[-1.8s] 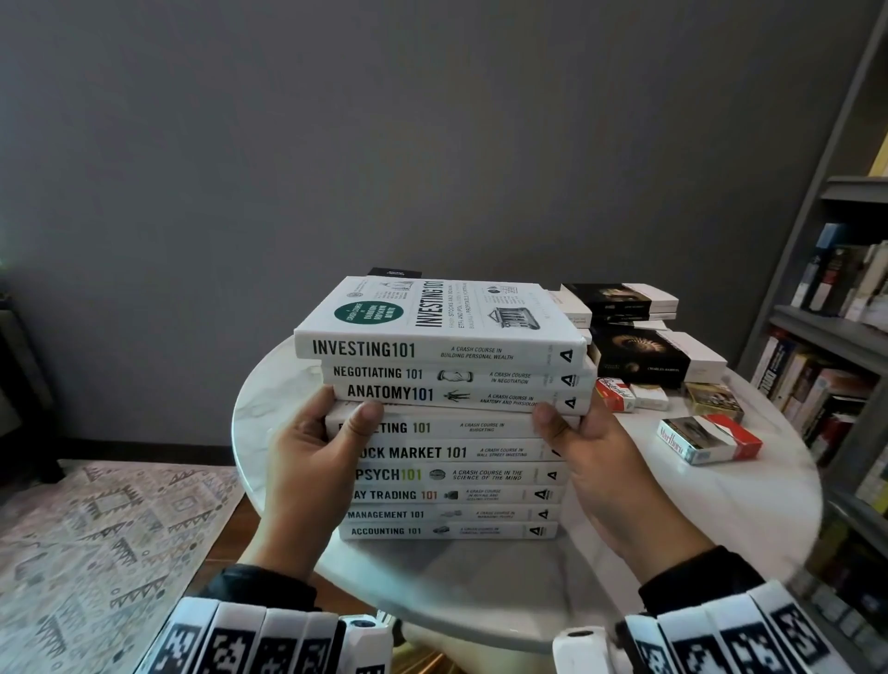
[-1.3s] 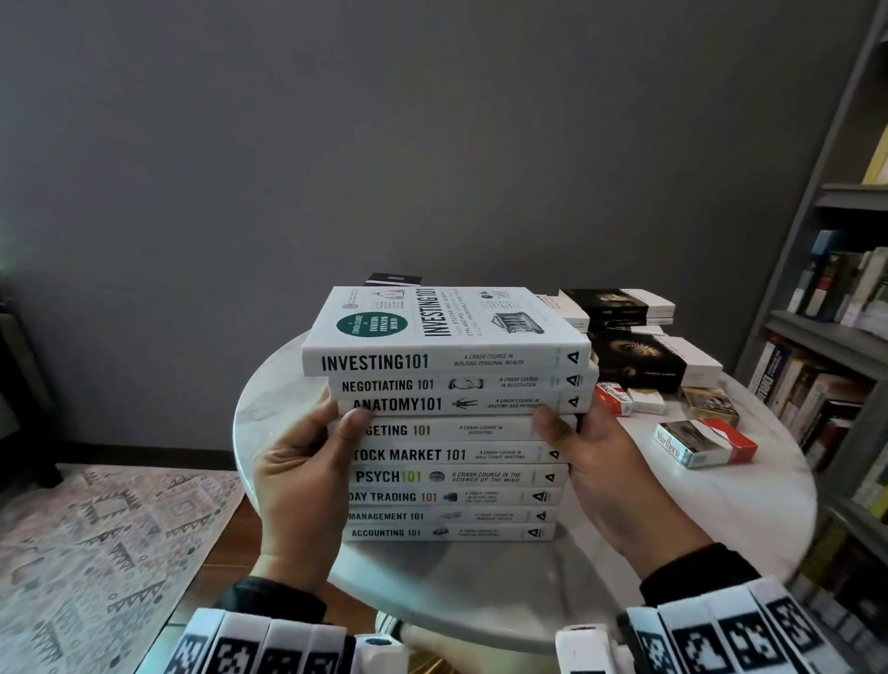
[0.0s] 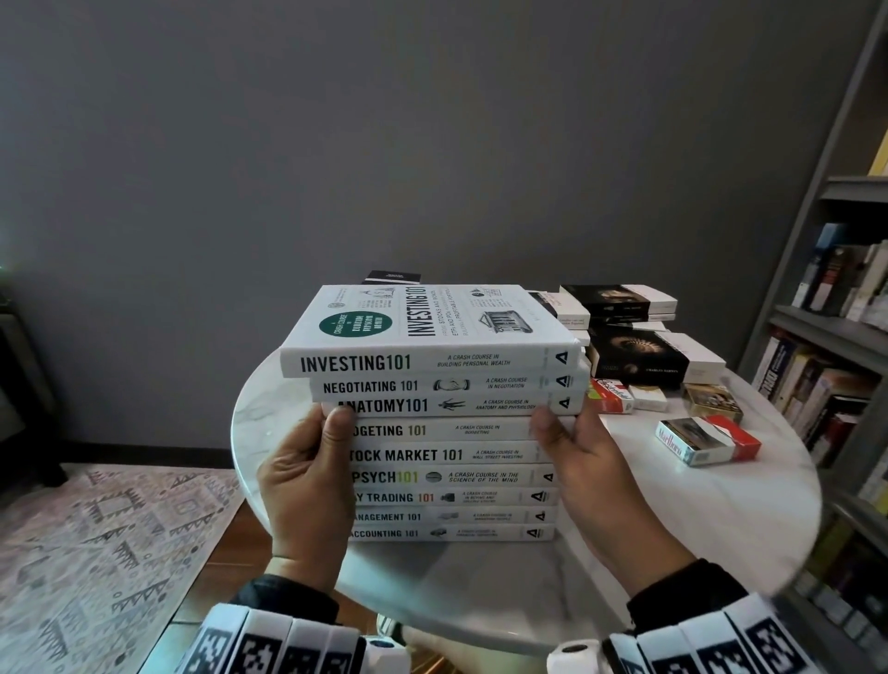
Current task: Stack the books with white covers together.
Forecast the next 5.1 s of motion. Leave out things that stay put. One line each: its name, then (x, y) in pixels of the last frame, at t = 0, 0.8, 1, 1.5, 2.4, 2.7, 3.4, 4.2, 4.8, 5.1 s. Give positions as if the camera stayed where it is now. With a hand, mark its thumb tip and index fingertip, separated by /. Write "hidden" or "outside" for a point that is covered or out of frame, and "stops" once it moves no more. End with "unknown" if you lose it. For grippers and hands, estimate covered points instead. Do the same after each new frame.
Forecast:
left hand: (346, 414)/(367, 416) (369, 413)/(365, 408) (397, 428)/(374, 412) (395, 434)/(382, 415) (396, 448)/(405, 402) (398, 444)/(399, 398) (377, 418)/(369, 401) (349, 387)/(364, 384) (366, 375)/(368, 374) (377, 368)/(361, 369)
right hand: (539, 414)/(528, 382) (524, 413)/(525, 380) (516, 427)/(515, 393) (510, 421)/(513, 393) (504, 444)/(491, 391) (508, 447)/(497, 387) (516, 416)/(526, 391) (539, 376)/(552, 330) (535, 379)/(543, 333) (533, 368)/(543, 330)

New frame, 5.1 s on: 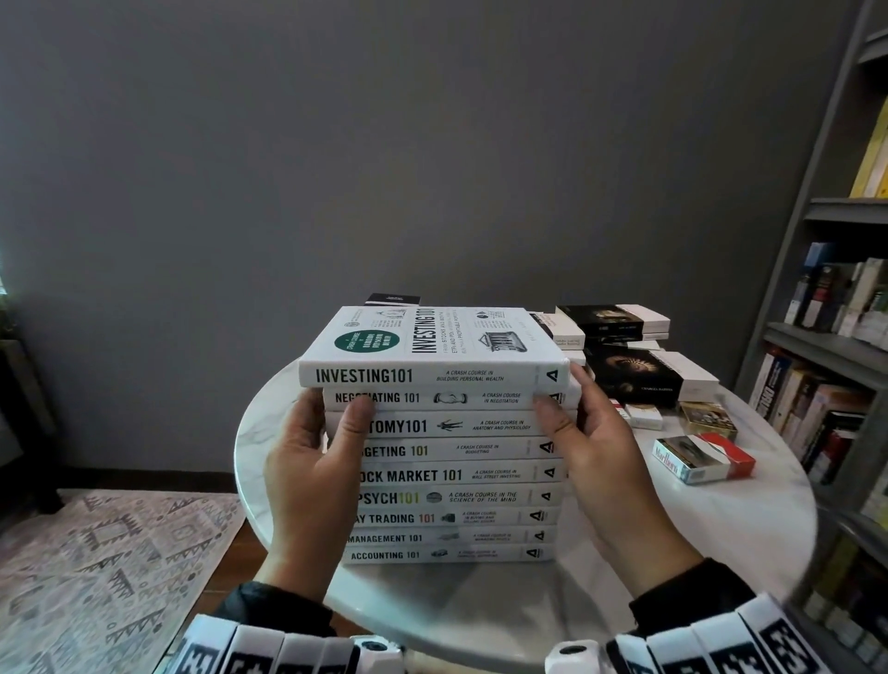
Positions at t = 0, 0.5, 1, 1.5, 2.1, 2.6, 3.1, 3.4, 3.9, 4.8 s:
left hand: (379, 392)/(364, 393) (334, 352)/(317, 327) (354, 366)/(359, 351) (351, 370)/(370, 375) (401, 383)/(381, 337) (401, 391)/(396, 357) (320, 346)/(403, 363) (378, 382)/(397, 425) (359, 410)/(409, 434) (351, 549)/(367, 524)
right hand: (528, 390)/(538, 353) (543, 381)/(550, 323) (546, 372)/(531, 339) (546, 373)/(529, 343) (542, 359)/(513, 329) (541, 361)/(514, 331) (587, 333)/(511, 350) (546, 359)/(498, 390) (527, 400)/(480, 429) (532, 573)/(510, 520)

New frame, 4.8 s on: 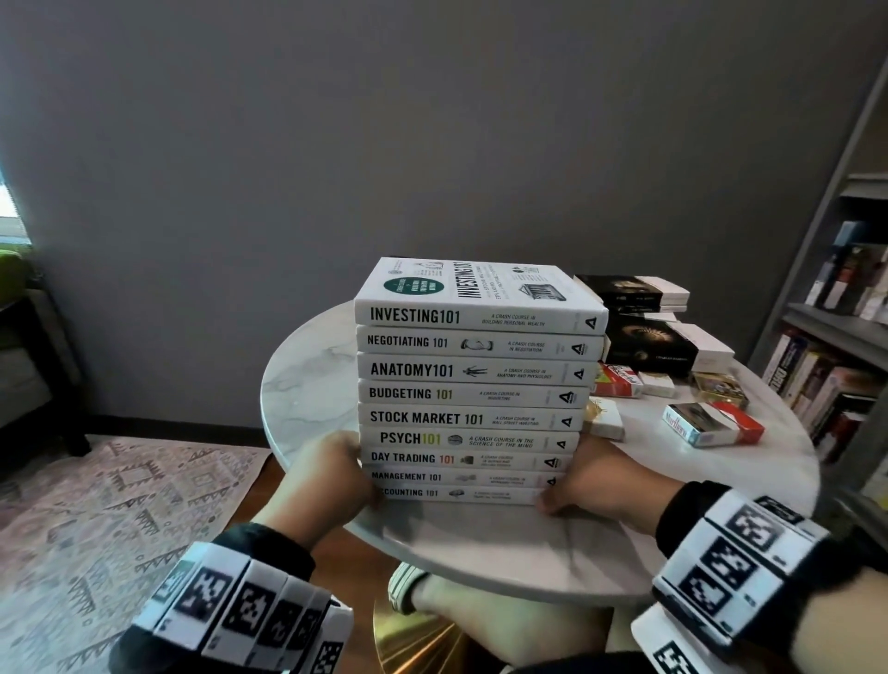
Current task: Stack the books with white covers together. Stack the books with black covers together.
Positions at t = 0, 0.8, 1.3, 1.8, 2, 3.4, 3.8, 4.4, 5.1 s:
stack of white 101 books: (476, 379) (456, 379) (403, 364) (374, 340) (371, 329) hidden hidden (388, 283) (388, 283)
left hand: (373, 486)/(388, 465) (364, 506)/(376, 480) (317, 475)/(324, 459) (297, 443)/(297, 418) (300, 424)/(301, 394) unknown
right hand: (542, 516)/(523, 469) (524, 501)/(534, 469) (482, 476)/(486, 448) (445, 429)/(459, 418) (434, 416)/(445, 402) unknown

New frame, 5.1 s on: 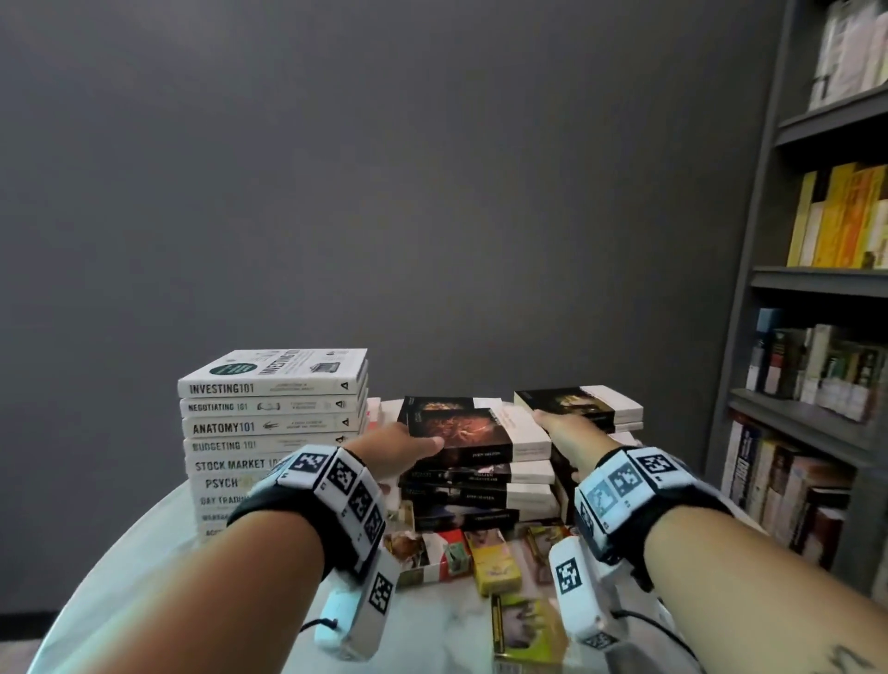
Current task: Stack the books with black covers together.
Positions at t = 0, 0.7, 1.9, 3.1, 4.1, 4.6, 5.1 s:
black John Milton book with red artwork: (479, 432) (490, 429) outside outside outside stops
thin black Shakespeare book: (481, 472) (481, 472) (481, 472) (481, 472) (463, 461) (442, 444) (361, 671)
left hand: (445, 439)/(429, 451) (463, 407)/(434, 426) outside outside outside outside outside/(337, 670)
right hand: (529, 410)/(549, 426) (535, 401)/(532, 416) outside (545, 489)/(555, 483) (526, 481)/(522, 469) (532, 447)/(498, 436) (459, 644)/(418, 638)

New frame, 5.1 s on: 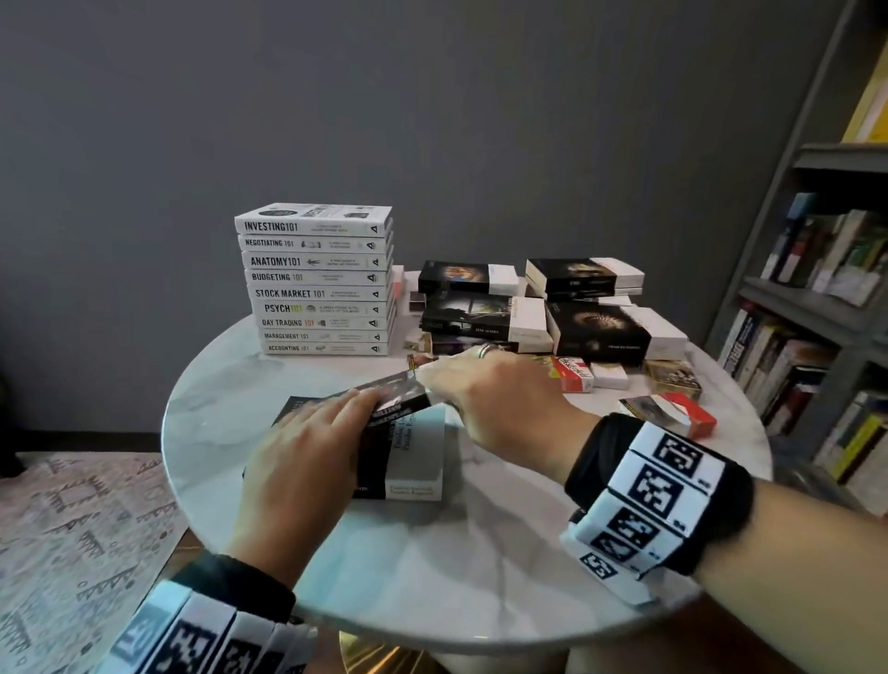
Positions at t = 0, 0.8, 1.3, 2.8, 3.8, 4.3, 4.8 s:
thin black Shakespeare book: (393, 400) (371, 430) (369, 430) (377, 464) stops
black Jane Austen book with window artwork: (484, 317) (484, 317) (480, 316) (463, 352) (371, 411) (376, 409) (380, 410)
left hand: (354, 447)/(376, 396) (365, 496)/(355, 447) (371, 490)/(358, 451) (378, 352)/(385, 368) (339, 408)/(286, 384) (403, 427)/(388, 382) (411, 428)/(393, 386)
right hand: (460, 393)/(432, 391) (550, 333)/(551, 316) (533, 335)/(535, 319) (543, 372)/(535, 330) (666, 319)/(665, 328) (650, 317)/(651, 333) (660, 324)/(668, 324)

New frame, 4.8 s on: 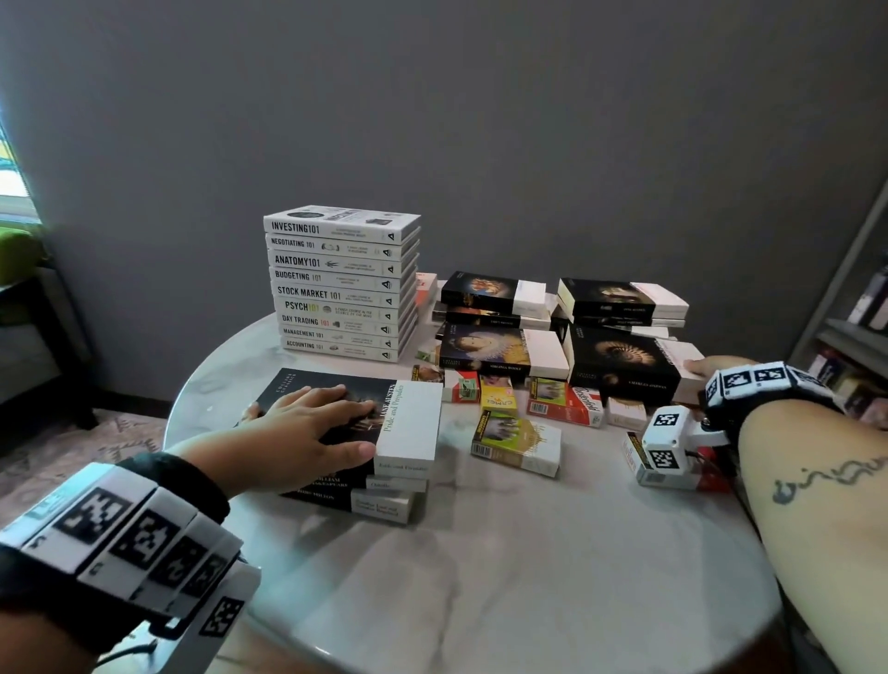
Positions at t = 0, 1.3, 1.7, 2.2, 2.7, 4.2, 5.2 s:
black Jane Austen book with window artwork: (354, 420) (279, 462) stops
thick black Darwin book with shell artwork: (638, 361) (272, 318) (275, 390) (308, 392) (347, 383) stops
black Virginia Woolf book with yellow artwork: (502, 350) (502, 350) (502, 350) (502, 350) (502, 350) (508, 275) (353, 350)
left hand: (383, 442)/(379, 396) (234, 294)/(234, 311) (238, 365)/(242, 372) (259, 369)/(270, 385) (284, 323)/(245, 307) (463, 202)/(456, 208) (302, 311)/(306, 300)
right hand: (693, 363)/(700, 364) (440, 319)/(421, 321) (439, 355)/(429, 351) (453, 374)/(440, 371) (523, 322)/(511, 320) (561, 267)/(555, 282) (475, 299)/(462, 322)

